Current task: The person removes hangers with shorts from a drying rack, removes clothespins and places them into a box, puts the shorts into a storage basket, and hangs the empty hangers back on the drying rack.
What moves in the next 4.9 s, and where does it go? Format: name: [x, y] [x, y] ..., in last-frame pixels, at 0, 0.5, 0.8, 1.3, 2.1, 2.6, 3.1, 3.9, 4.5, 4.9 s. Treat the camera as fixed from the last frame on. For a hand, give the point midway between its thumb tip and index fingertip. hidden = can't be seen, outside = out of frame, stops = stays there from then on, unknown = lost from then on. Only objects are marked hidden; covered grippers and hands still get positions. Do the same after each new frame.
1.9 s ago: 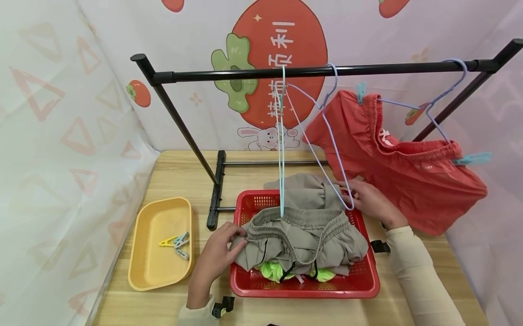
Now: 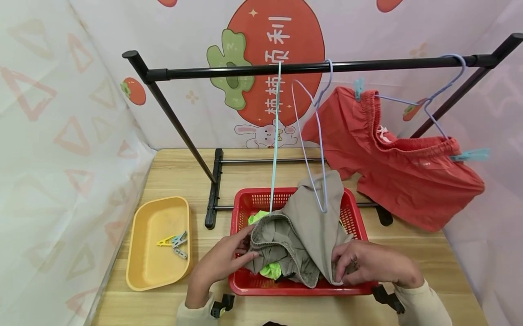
left hand: [259, 240] [257, 236] [265, 243] [253, 238] [237, 223] stops
right hand: [340, 286] [331, 261] [327, 260] [335, 222] [327, 207] [325, 228] [322, 245] [336, 223] [441, 184] [492, 170]

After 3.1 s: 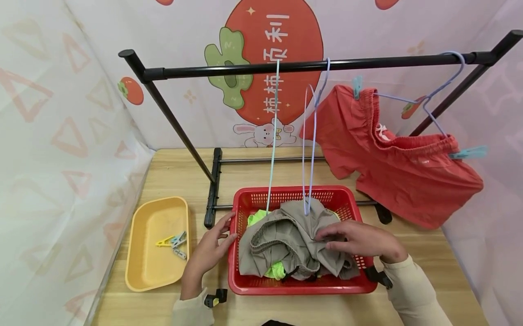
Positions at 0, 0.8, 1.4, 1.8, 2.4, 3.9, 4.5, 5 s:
red shorts: [394, 168] [394, 168] [394, 168] [394, 168] [389, 168] [392, 169] [402, 179] [408, 207]
blue wire hanger: [424, 101] [424, 101] [424, 101] [424, 101] [421, 104] [434, 99] [458, 113] [436, 149]
teal clothespin: [357, 87] [357, 87] [357, 87] [357, 87] [360, 85] [361, 82] [371, 91] [350, 139]
teal clothespin: [469, 153] [469, 153] [469, 153] [469, 153] [461, 159] [478, 159] [506, 178] [509, 196]
right hand: [321, 244] [335, 222] [440, 182] [491, 168] [461, 168] [479, 172] [508, 189] [517, 207]

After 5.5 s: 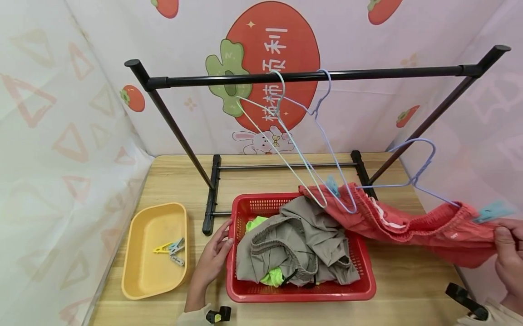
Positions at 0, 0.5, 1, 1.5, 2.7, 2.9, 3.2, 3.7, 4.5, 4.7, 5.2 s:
red shorts: [403, 230] [378, 230] [360, 230] [348, 227] [294, 236] stops
blue wire hanger: [413, 184] [404, 199] [391, 208] [381, 205] [301, 198] [299, 198] [299, 203] stops
teal clothespin: [333, 187] [318, 207] [305, 222] [292, 221] [223, 221] [228, 221] [232, 221] [234, 222] stops
teal clothespin: [493, 213] [477, 216] [462, 215] [456, 209] [365, 204] [362, 208] [358, 214] stops
left hand: [232, 230] [232, 230] [235, 233] [245, 237] [210, 231] [215, 230] [220, 230] [221, 230] [229, 225] [231, 220] [232, 218]
right hand: [500, 221] [482, 228] [463, 224] [459, 217] [373, 216] [370, 221] [366, 224] [364, 218] [363, 224] stops

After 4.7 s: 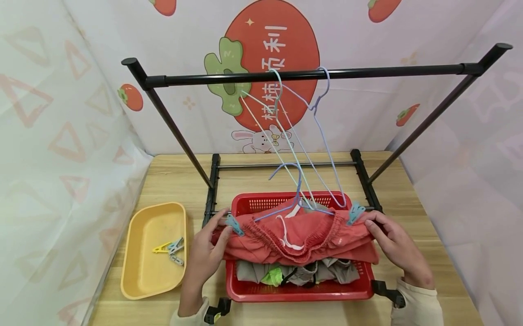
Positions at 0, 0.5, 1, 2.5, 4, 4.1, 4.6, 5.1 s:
red shorts: [295, 238] [296, 238] [295, 238] [293, 237] [271, 235] [271, 234] [275, 231] [278, 232]
teal clothespin: [234, 225] [234, 225] [232, 227] [162, 243] [171, 244] stops
left hand: [230, 220] [231, 218] [226, 221] [158, 244] [348, 234] [353, 230] [360, 221] [368, 218]

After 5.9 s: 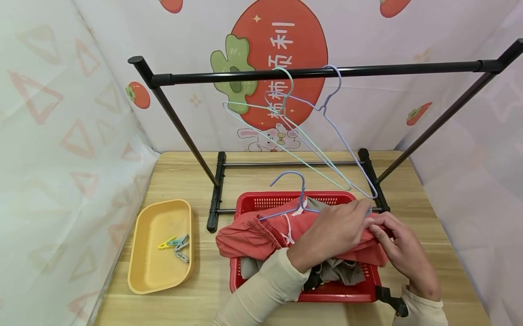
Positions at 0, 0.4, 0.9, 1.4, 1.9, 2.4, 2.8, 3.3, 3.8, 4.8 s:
red shorts: [284, 232] [283, 232] [282, 232] [322, 239] [299, 237] [298, 238] [298, 237] [299, 238] [299, 236] [305, 236]
teal clothespin: [369, 214] [369, 213] [372, 215] [315, 217] [212, 217] [163, 235] [161, 250] [171, 245] stops
left hand: [375, 215] [376, 217] [379, 221] [319, 221] [211, 220] [164, 235] [160, 245] [172, 237] [227, 229] [242, 229]

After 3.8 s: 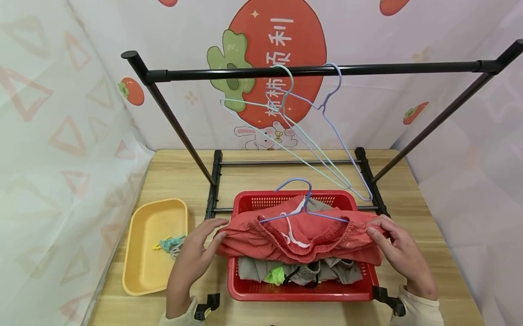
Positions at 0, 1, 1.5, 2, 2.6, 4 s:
red shorts: [298, 235] [303, 235] [310, 235] [307, 235] [304, 235] [302, 233]
blue wire hanger: [305, 210] [308, 207] [312, 206] [313, 206] [314, 205] [332, 214]
left hand: [225, 229] [241, 228] [250, 227] [239, 224] [238, 222] [229, 224]

